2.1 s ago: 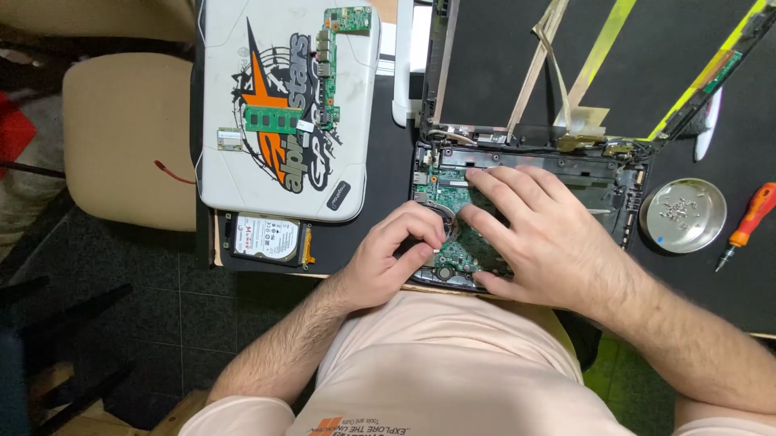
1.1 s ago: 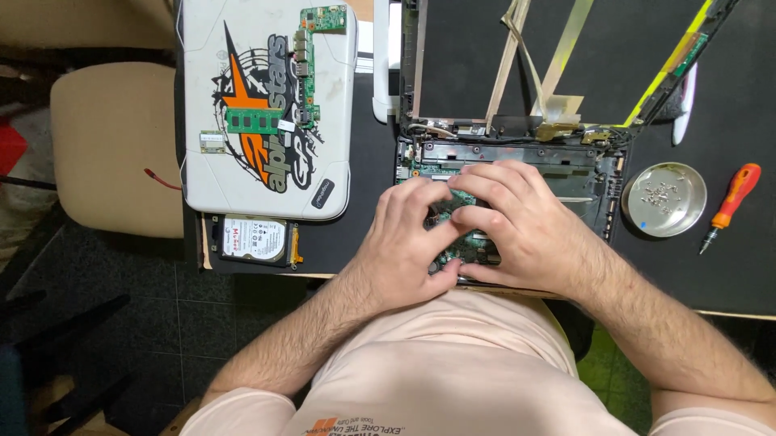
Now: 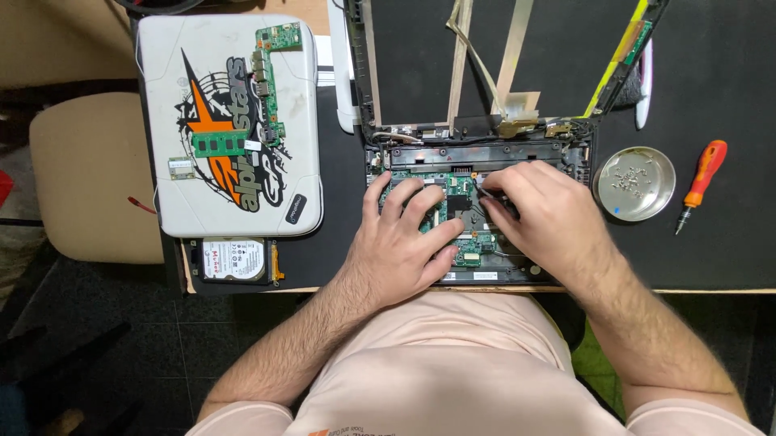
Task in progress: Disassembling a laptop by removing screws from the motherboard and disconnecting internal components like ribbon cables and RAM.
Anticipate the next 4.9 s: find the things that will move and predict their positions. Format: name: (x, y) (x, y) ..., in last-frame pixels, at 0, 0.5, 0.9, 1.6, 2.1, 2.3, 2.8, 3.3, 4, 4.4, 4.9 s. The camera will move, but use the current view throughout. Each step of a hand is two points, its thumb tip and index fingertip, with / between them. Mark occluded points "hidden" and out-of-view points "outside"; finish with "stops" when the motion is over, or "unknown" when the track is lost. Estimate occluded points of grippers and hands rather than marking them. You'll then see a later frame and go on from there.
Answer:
gray fabric-wrapped display cable: (490, 194) (502, 179) (492, 186) (502, 191) (509, 194) stops
left hand: (453, 247)/(454, 228) (459, 247)/(454, 227) (461, 248)/(455, 226) (465, 252)/(455, 227) (464, 254)/(454, 227) (461, 257)/(457, 225) (457, 256)/(456, 210) (384, 239)/(386, 212) (386, 239)/(386, 217) (385, 241)/(386, 207) (395, 231)/(388, 190)
right hand: (489, 196)/(486, 183) (515, 199)/(513, 167) (498, 203)/(488, 185) (485, 206)/(487, 206) (487, 215)/(489, 215) (492, 218)/(490, 216) (493, 240)/(490, 236) (496, 239)/(493, 238) (491, 240)/(493, 233) (491, 245)/(494, 233) (505, 242)/(504, 244)

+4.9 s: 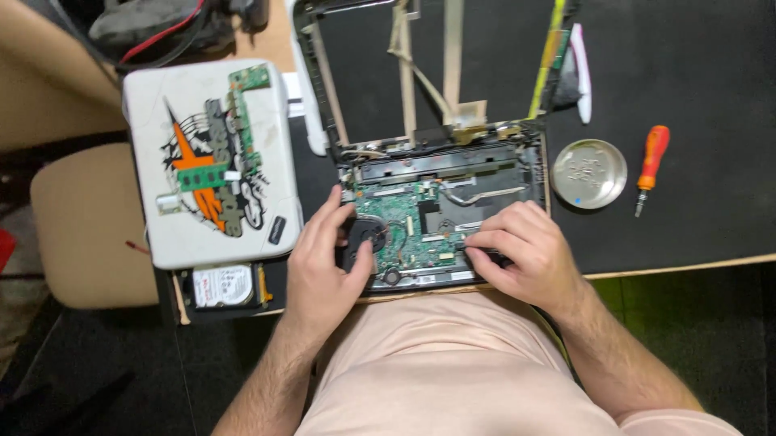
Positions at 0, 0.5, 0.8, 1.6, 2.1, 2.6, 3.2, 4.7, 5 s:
orange-red screwdriver: (651, 166) (651, 166) (641, 165) (647, 171) (638, 166) (633, 163) (633, 183) (479, 239) (484, 241)
left hand: (366, 244)/(354, 205) (382, 235)/(363, 211) (389, 236)/(367, 206) (386, 227)/(363, 196) (386, 224)/(363, 195) (385, 224)/(364, 195) (386, 231)/(374, 225) (426, 276)/(422, 263) (439, 262)/(433, 255)
right hand: (468, 243)/(468, 245) (673, 174)/(710, 156) (630, 183)/(650, 158) (609, 170)/(655, 165) (603, 169)/(644, 162) (601, 164)/(640, 157) (595, 175)/(644, 172) (463, 251)/(488, 209) (471, 257)/(500, 223)

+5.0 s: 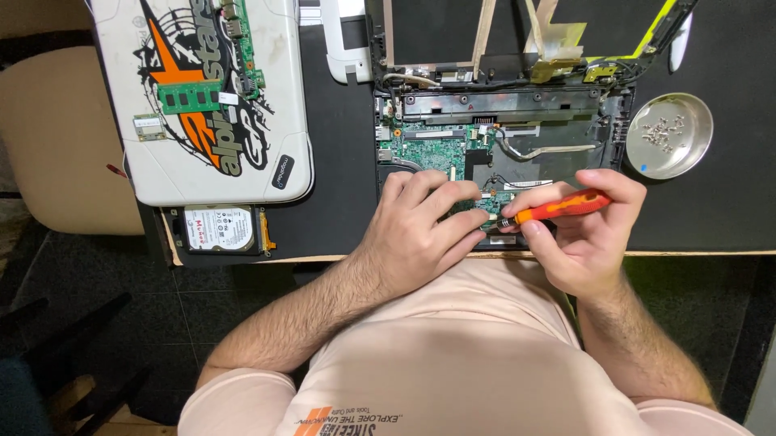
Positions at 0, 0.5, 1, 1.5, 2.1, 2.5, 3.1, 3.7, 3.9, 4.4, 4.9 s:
orange-red screwdriver: (557, 210) (557, 211) (554, 212) (534, 218) (518, 220) (513, 221) (509, 224) (492, 234) (494, 235) (497, 236) (505, 236)
left hand: (485, 225)/(479, 217) (487, 224)/(475, 222) (490, 234)/(475, 219) (473, 251)/(465, 235) (473, 253)/(465, 233) stops
right hand: (527, 223)/(578, 189) (525, 224)/(581, 189) (520, 223)/(578, 176) (505, 227)/(586, 179) (496, 225)/(547, 186) (494, 223)/(528, 195) (493, 225)/(517, 206) (486, 229)/(491, 236) (478, 234)/(493, 238) (483, 234)/(495, 244) (489, 230)/(515, 243)

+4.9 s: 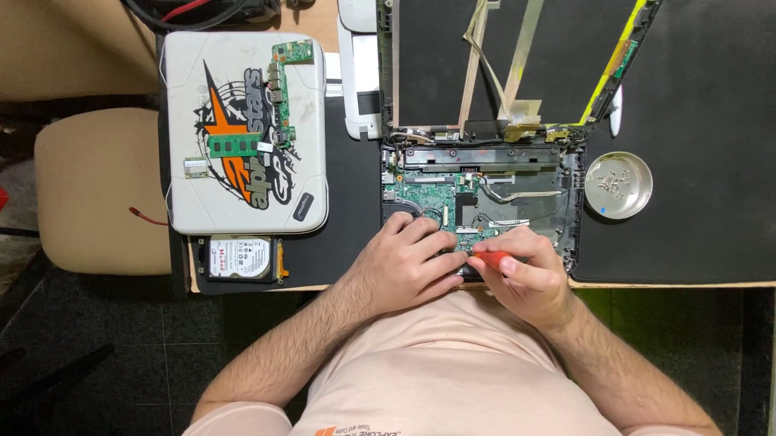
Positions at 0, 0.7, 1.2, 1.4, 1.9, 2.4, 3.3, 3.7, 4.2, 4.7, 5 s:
right hand: (477, 257)/(498, 261) (476, 256)/(490, 253) (485, 256)/(499, 250) (478, 257)/(489, 253) (474, 262)/(479, 254) (478, 256)/(497, 256) (478, 258)/(496, 255) (479, 260)/(498, 255) stops

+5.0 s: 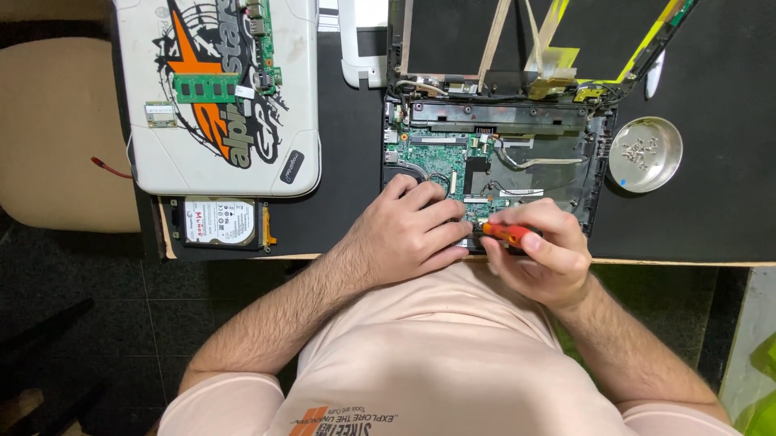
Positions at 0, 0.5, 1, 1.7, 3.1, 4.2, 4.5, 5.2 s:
orange-red screwdriver: (507, 233) (505, 233) (514, 234) (505, 238) (732, 191) (743, 153) (749, 155) (755, 159)
left hand: (473, 249)/(460, 229) (474, 249)/(460, 231) (474, 249)/(459, 230) (474, 250)/(460, 230) (471, 237)/(461, 219) (468, 193)/(455, 198) stops
right hand: (487, 238)/(516, 237) (487, 233)/(506, 237) (494, 233)/(527, 233) (489, 236)/(507, 243) (689, 186)/outside (706, 154)/outside (713, 153)/outside (726, 155)/outside

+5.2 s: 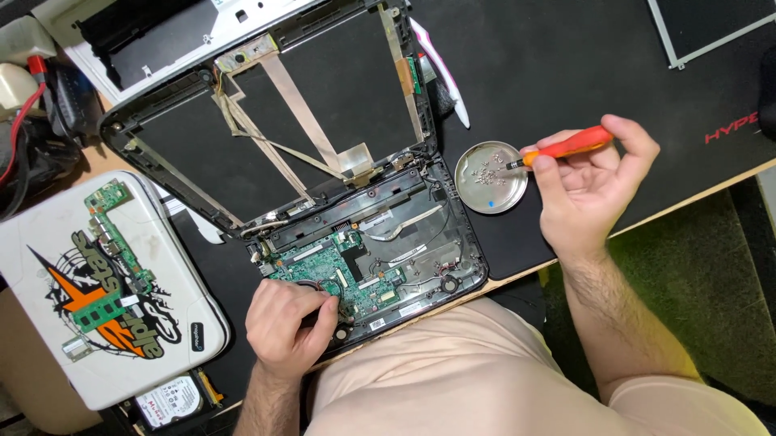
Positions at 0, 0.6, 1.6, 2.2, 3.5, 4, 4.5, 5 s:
orange-red screwdriver: (563, 148) (462, 224) (406, 273) (408, 275) (403, 282) (398, 283) (355, 311) (334, 324)
left hand: (334, 295)/(328, 303) (369, 319)/(348, 320) (360, 306)/(346, 314) (360, 301)/(351, 304) (356, 304)/(350, 309) (362, 306)/(345, 298) (302, 342)/(296, 344) (313, 358)/(314, 344)
right hand: (542, 151)/(605, 125) (446, 232)/(502, 187) (389, 283)/(445, 248) (390, 285)/(448, 253) (388, 298)/(443, 262) (387, 301)/(436, 266) (356, 316)/(374, 302) (339, 325)/(335, 322)

